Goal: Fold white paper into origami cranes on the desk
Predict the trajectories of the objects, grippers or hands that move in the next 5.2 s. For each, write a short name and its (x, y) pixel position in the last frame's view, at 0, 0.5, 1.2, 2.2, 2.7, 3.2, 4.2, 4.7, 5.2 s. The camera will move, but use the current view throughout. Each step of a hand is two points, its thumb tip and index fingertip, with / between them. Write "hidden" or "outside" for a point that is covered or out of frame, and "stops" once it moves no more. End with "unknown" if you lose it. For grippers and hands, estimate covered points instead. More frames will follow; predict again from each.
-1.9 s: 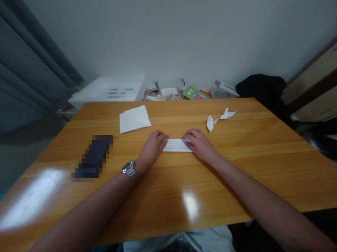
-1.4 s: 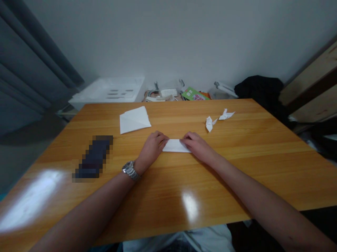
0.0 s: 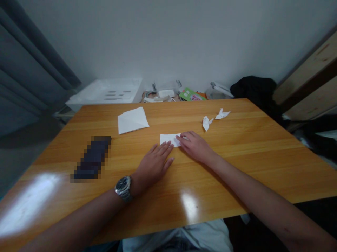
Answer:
left hand: (173, 160)/(174, 147) (173, 159)/(175, 146) (165, 159)/(167, 147) (163, 138)/(165, 136) (169, 151)/(175, 144) (171, 152)/(175, 144) (174, 148)/(176, 136) (167, 148)/(169, 137) (165, 148)/(166, 137)
right hand: (181, 143)/(175, 139) (182, 153)/(177, 144) (192, 151)/(187, 144) (189, 138)/(186, 137) (189, 139)/(185, 136) (189, 142)/(184, 138) (178, 149)/(176, 136) stops

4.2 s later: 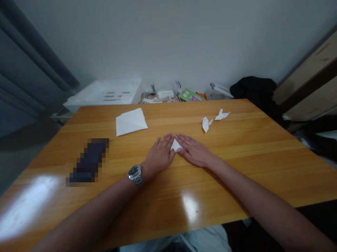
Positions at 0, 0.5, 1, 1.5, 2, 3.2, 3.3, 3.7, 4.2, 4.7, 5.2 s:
left hand: (174, 150)/(175, 138) (166, 150)/(169, 139) (164, 149)/(165, 138) (171, 155)/(173, 142) unknown
right hand: (178, 151)/(175, 137) (178, 151)/(175, 138) (177, 149)/(174, 138) (178, 149)/(174, 138) (188, 145)/(185, 134) (184, 155)/(178, 146) (184, 155)/(178, 146) (185, 156)/(178, 146) (183, 158)/(178, 151) (184, 151)/(179, 151) (184, 150)/(182, 151)

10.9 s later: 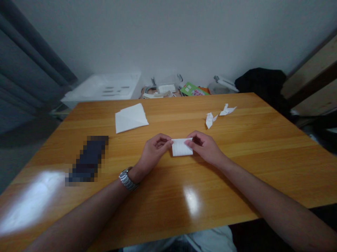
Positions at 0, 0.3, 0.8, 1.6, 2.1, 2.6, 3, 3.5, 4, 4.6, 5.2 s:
folded white paper sheet: (182, 147) (182, 147) (182, 148) (184, 150) (184, 157) (188, 148) (186, 147) (186, 147) (187, 148) (186, 148) (186, 151)
left hand: (173, 142)/(171, 142) (174, 142)/(170, 143) (174, 143)/(171, 143) (177, 147)/(175, 148) (179, 151)/(178, 151) (181, 151)/(178, 146) (179, 148)/(176, 147) (178, 144)/(176, 144) (178, 141)/(177, 143) (178, 142)/(177, 143) (179, 144)/(178, 144)
right hand: (186, 142)/(187, 142) (185, 142)/(187, 143) (185, 143)/(186, 142) (184, 143)/(184, 145) (182, 147)/(180, 148) (188, 137)/(188, 139) (189, 138)/(188, 139) (189, 138)/(188, 138) (189, 138)/(187, 139) (188, 140)/(187, 140) (187, 141)/(186, 143)

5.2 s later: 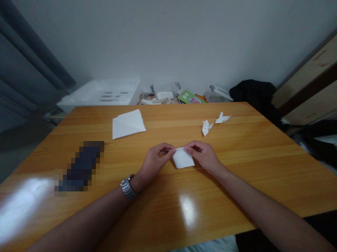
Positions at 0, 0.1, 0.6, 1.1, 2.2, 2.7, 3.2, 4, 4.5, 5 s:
folded white paper sheet: (183, 158) (183, 156) (176, 156) (178, 156) (178, 166) (179, 163) (181, 163) (184, 156) (185, 155) (181, 165)
left hand: (176, 151)/(175, 151) (177, 151)/(175, 150) (171, 144)/(171, 149) (173, 146)/(171, 152) (178, 153)/(177, 157) (176, 150)/(174, 156) (176, 152)/(176, 156) (177, 151)/(172, 163) (176, 152)/(173, 165) (178, 151)/(175, 159)
right hand: (184, 148)/(183, 150) (185, 146)/(185, 148) (183, 149)/(182, 151) (183, 149)/(183, 151) (181, 155)/(180, 160) (182, 152)/(182, 156) (183, 151)/(182, 156) (186, 146)/(185, 151) (188, 144)/(186, 149) (181, 154)/(181, 158)

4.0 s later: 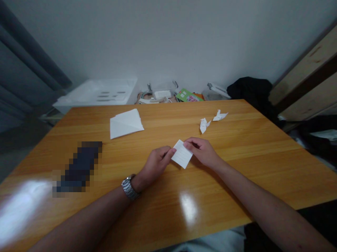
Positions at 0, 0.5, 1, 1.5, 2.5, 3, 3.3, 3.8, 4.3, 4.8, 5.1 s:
folded white paper sheet: (182, 154) (183, 153) (179, 163) (175, 160) (179, 150) (179, 151) stops
left hand: (175, 150)/(170, 162) (174, 150)/(172, 163) (176, 149)/(174, 158) (172, 146)/(170, 155) (179, 163)/(182, 151) (179, 162)/(181, 152) (179, 158)/(177, 145) (179, 157)/(177, 145) (175, 160)/(177, 149) (174, 154)/(177, 151) (173, 154)/(175, 150)
right hand: (184, 144)/(183, 149) (185, 142)/(184, 147) (179, 152)/(179, 156) (180, 151)/(186, 160) (186, 145)/(189, 149) (184, 151)/(178, 143) (184, 150)/(177, 143) (184, 153)/(178, 144) (183, 159)/(179, 145) (182, 153)/(179, 154) (184, 148)/(180, 148)

